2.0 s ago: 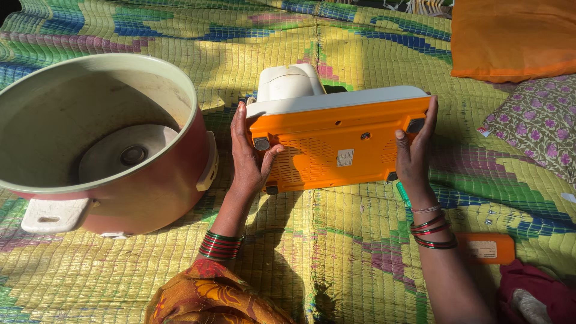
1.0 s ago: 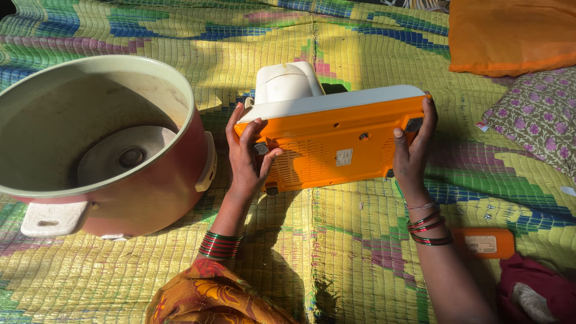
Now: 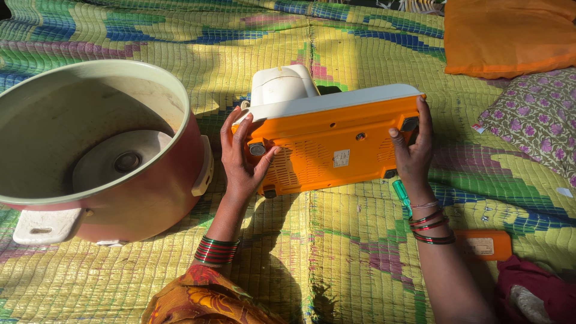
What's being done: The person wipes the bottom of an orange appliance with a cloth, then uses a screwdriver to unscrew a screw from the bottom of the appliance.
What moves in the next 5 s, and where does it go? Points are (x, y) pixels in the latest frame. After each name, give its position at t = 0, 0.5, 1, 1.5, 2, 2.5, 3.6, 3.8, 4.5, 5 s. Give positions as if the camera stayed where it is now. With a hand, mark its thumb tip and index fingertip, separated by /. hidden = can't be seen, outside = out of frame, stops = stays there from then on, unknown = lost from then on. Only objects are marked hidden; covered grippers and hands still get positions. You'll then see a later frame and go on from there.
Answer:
orange and white appliance: (330, 138) (332, 137) (332, 137) (333, 139) (330, 137) (329, 134) (329, 123) (331, 127) (335, 123) (317, 104)
left hand: (278, 145)/(252, 113) (280, 145)/(245, 111) (282, 148)/(235, 110) (284, 153)/(242, 109) (270, 161)/(242, 124) (270, 158)/(273, 153) (269, 138)/(249, 120) (269, 143)/(244, 128) (273, 133)/(242, 108) (252, 117)/(244, 107)
right hand: (390, 129)/(421, 97) (391, 131)/(410, 98) (392, 131)/(401, 106) (391, 143)/(398, 117) (383, 151)/(388, 124) (381, 160)/(378, 138) (396, 144)/(398, 129) (398, 148)/(396, 132) (398, 145)/(397, 131) (414, 108)/(423, 89)

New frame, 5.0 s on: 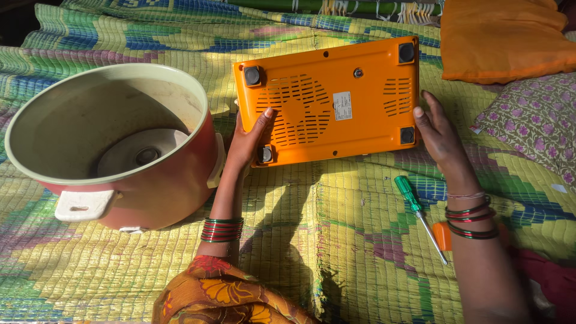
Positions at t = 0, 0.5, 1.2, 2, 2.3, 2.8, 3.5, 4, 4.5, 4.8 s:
orange and white appliance: (328, 103) (330, 102) (323, 102) (326, 102) (327, 102) (330, 103) (333, 104) (334, 102) (336, 93) (326, 71)
maroon cloth: (545, 279) (550, 285) (554, 281) (298, 97) (308, 93) (314, 97) (310, 75) (294, 90) (288, 82) (279, 66)
left hand: (267, 113)/(259, 106) (269, 110)/(264, 107) (260, 113)/(256, 109) (261, 112)/(260, 108) (263, 112)/(261, 109) (266, 112)/(261, 108) (271, 112)/(260, 108) (260, 117)/(254, 106) (257, 119)/(256, 101) (282, 122)/(261, 100)
right hand: (417, 106)/(425, 90) (521, 254)/(526, 222) (569, 258)/(555, 234) (287, 151)/(286, 101) (298, 139)/(288, 116) (293, 99)/(313, 56) (272, 78)/(269, 38) (264, 112)/(258, 72) (253, 103)/(243, 70) (250, 85)/(239, 53)

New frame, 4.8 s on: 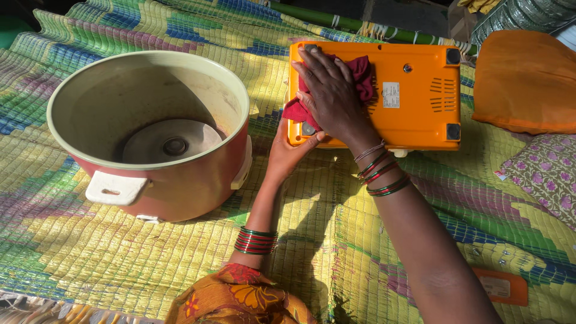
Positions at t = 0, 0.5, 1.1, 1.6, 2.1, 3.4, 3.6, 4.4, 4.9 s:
maroon cloth: (340, 85) (343, 91) (328, 80) (377, 103) (357, 135) (405, 140) (438, 146) (448, 155) (444, 154)
left hand: (321, 137)/(301, 112) (307, 133)/(290, 113) (299, 129)/(298, 121) (299, 125)/(288, 108) (298, 124)/(291, 106) (295, 122)/(289, 106) (296, 123)/(291, 106) stops
right hand: (298, 95)/(295, 62) (302, 108)/(296, 76) (288, 99)/(278, 77) (347, 95)/(356, 73) (320, 145)/(321, 120) (375, 148)/(380, 120) (420, 152)/(427, 123) (448, 162)/(469, 135) (446, 156)/(471, 131)

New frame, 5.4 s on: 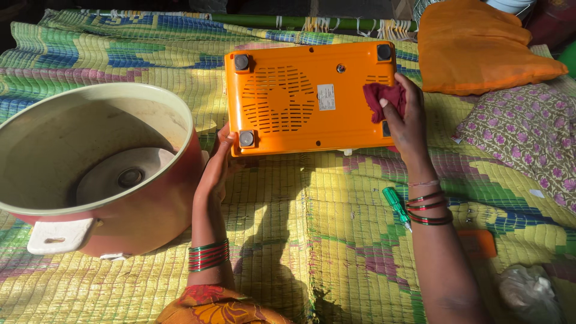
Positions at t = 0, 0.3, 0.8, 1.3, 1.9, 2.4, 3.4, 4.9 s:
orange and white appliance: (311, 99) (303, 116) (292, 118) (296, 128) (299, 138) (300, 137) (298, 133) (302, 139)
maroon cloth: (383, 100) (377, 126) (377, 82) (393, 117) (395, 140) (506, 182) (508, 236) (508, 236)
left hand: (230, 131)/(233, 123) (257, 135)/(212, 118) (251, 136)/(232, 123) (240, 133)/(240, 142) (241, 136)/(234, 146) (244, 138)/(208, 125) (243, 135)/(210, 121) (248, 138)/(204, 122)
right hand: (382, 100)/(397, 75) (368, 130)/(397, 95) (369, 81)/(383, 73) (394, 115)/(381, 118) (395, 142)/(384, 138) (492, 180)/(505, 173) (385, 198)/(382, 192) (366, 154)/(369, 150)

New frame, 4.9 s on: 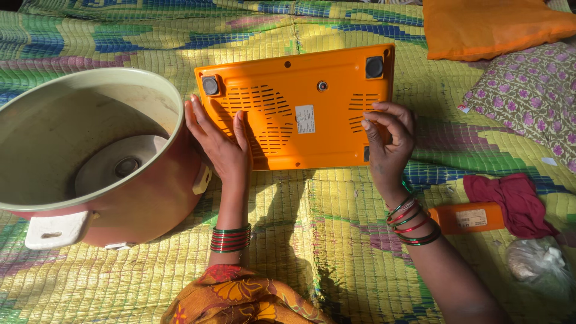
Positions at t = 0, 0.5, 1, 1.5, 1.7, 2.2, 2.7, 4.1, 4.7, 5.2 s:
orange and white appliance: (295, 111) (293, 119) (308, 127) (312, 129) (312, 130) (313, 129) (312, 130) (311, 128) stops
left hand: (240, 113)/(192, 98) (250, 130)/(260, 98) (290, 135)/(295, 108) (309, 140)/(312, 118) (315, 144)/(318, 129) (311, 143)/(316, 134) (311, 142)/(316, 133) (312, 141)/(318, 129) (320, 148)/(324, 139) (319, 146)/(323, 141)
right hand: (361, 121)/(365, 117) (358, 128)/(359, 123) (358, 128)/(359, 123) (333, 140)/(339, 126) (330, 142)/(337, 129) (339, 136)/(338, 128) (372, 191)/(357, 173) (352, 174)/(351, 167) (335, 146)/(337, 141) (344, 144)/(342, 138)

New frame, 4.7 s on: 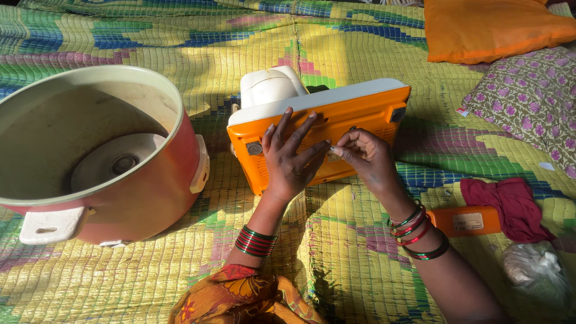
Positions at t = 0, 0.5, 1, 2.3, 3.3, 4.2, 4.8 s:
green-handled screwdriver: (403, 198) (403, 198) (403, 198) (403, 198) (409, 201) (408, 160) (398, 164)
small metal screw: (331, 148) (335, 149) hidden (334, 152) (333, 148) (320, 141) (320, 143)
left hand: (322, 153)/(326, 145) (321, 151)/(325, 146) (319, 150)/(324, 146) (327, 158)/(330, 151) (328, 155)/(331, 148) (315, 140)/(318, 136) (314, 140)/(317, 136)
right hand: (338, 151)/(340, 146) (347, 150)/(345, 143) (358, 193)/(357, 194) (336, 160)/(341, 147) (411, 186)/(394, 184) (428, 174)/(428, 157) (417, 178)/(420, 162)

